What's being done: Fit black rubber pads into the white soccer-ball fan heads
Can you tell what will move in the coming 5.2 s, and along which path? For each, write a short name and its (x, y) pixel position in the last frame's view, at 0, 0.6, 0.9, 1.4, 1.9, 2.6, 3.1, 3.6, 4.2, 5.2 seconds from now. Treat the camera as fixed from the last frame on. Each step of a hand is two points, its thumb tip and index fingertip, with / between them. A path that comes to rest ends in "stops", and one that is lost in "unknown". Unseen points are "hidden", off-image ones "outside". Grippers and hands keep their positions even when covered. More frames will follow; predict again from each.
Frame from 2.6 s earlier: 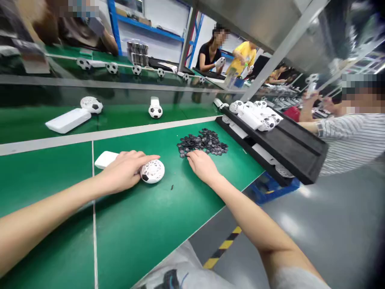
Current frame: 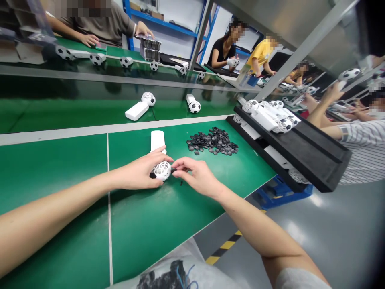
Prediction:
white soccer-ball handheld fan: (160, 157) (161, 155) (162, 154) (152, 163) (147, 166) (140, 168) (140, 168) (130, 123) (116, 98) (165, 105)
black rubber pad: (173, 170) (164, 173) (165, 174) hidden hidden hidden hidden hidden hidden hidden
black rubber pad: hidden hidden hidden hidden (173, 165) (141, 180) (140, 180) hidden hidden hidden
left hand: (159, 180)/(173, 164) (167, 181)/(175, 167) (166, 178)/(176, 160) (153, 186)/(155, 166) unknown
right hand: (175, 173)/(171, 170) (165, 175)/(163, 172) (165, 173)/(172, 160) (197, 153)/(194, 152) (177, 164)/(173, 162) (146, 179)/(143, 182) (141, 179)/(145, 180) (198, 150)/(197, 148) (199, 151)/(199, 151) (199, 149)/(196, 149)

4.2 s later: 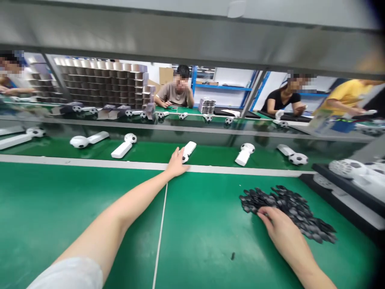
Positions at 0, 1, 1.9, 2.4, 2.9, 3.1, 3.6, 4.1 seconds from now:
white soccer-ball handheld fan: (188, 152) (269, 174) stops
white soccer-ball handheld fan: (89, 140) hidden hidden (202, 211) (198, 212) (199, 211) (198, 211) (195, 201)
black rubber pad: hidden hidden (256, 211) (251, 212) (209, 224) (209, 222) (208, 220) (200, 212)
right hand: (259, 214)/(259, 213) (259, 213)/(254, 210) (262, 212)/(258, 209) (253, 217)/(251, 214) (210, 226)/(215, 227) (210, 226)/(219, 213) (245, 207)/(245, 206) (243, 214)/(241, 210)

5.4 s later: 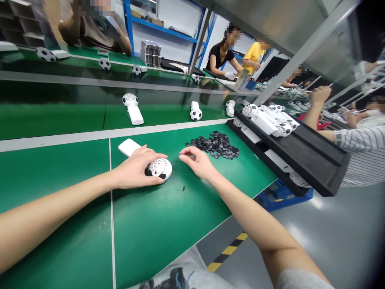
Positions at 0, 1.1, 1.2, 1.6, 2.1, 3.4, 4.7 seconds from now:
white soccer-ball handheld fan: (148, 161) (157, 160) (158, 160) (157, 160) (159, 158) (153, 171) (139, 139)
black rubber pad: (162, 176) (148, 177) (148, 177) hidden hidden hidden hidden
left hand: (165, 181)/(168, 159) (157, 185)/(170, 166) (155, 185)/(171, 166) (162, 186)/(169, 168) (163, 180)/(168, 161) (134, 183)/(153, 165) (134, 151)/(134, 139)
right hand: (180, 158)/(180, 155) (167, 176)/(161, 178) (167, 176)/(161, 180) (163, 177)/(158, 181) (159, 179)/(162, 160) (161, 176)/(159, 178) (196, 153)/(196, 146)

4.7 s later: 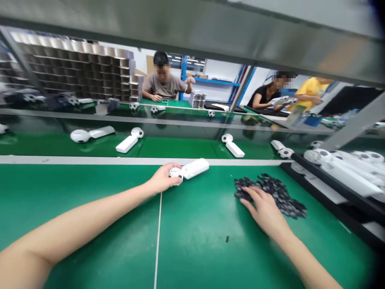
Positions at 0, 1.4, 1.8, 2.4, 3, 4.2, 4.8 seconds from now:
white soccer-ball handheld fan: (188, 171) (193, 148) stops
white soccer-ball handheld fan: (91, 134) hidden (148, 177) (205, 200) (202, 201) (202, 197) (204, 201)
black rubber pad: hidden hidden hidden hidden (217, 207) (206, 204) (206, 207)
right hand: (241, 196)/(240, 188) (247, 196)/(246, 195) (250, 201)/(246, 201) (244, 202)/(239, 200) (221, 211)/(213, 207) (208, 207)/(213, 192) (236, 190)/(233, 189)

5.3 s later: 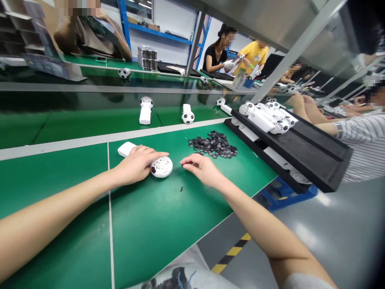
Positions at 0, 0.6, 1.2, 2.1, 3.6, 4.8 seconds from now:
white soccer-ball handheld fan: (148, 161) (148, 160) (148, 160) (148, 160) (156, 160) (157, 161)
black rubber pad: (182, 165) (182, 165) (173, 168) (165, 171) hidden hidden
left hand: (149, 165)/(168, 155) (148, 171)/(167, 155) (166, 180)/(168, 155) (168, 177)/(168, 156) (155, 185)/(165, 164) (160, 184)/(164, 170)
right hand: (184, 166)/(180, 165) (182, 166)/(181, 167) (173, 171)/(169, 164) (167, 172)/(171, 169) (171, 173)/(168, 174) (187, 155)/(187, 157)

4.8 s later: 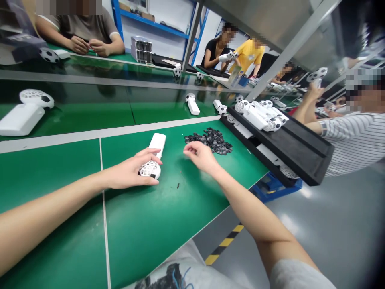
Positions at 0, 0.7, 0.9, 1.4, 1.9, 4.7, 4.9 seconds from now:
white soccer-ball handheld fan: (153, 158) (153, 168) (151, 170) (153, 171) (152, 169) (169, 105) (169, 105)
white soccer-ball handheld fan: hidden hidden hidden hidden hidden (138, 170) (153, 169)
black rubber pad: hidden (185, 156) (173, 163) (144, 181) (142, 179) hidden hidden
black rubber pad: hidden hidden hidden hidden hidden (193, 154) (184, 164)
left hand: (156, 181)/(160, 167) (136, 186)/(153, 169) (138, 186)/(153, 165) (140, 186)/(154, 162) (143, 181)/(154, 162) (129, 181)/(131, 168) (152, 183)/(154, 156)
right hand: (183, 152)/(183, 154) (185, 158)/(186, 158) (174, 166)/(169, 162) (147, 181)/(148, 184) (144, 180)/(150, 178) (195, 154)/(195, 155) (187, 164)/(187, 165)

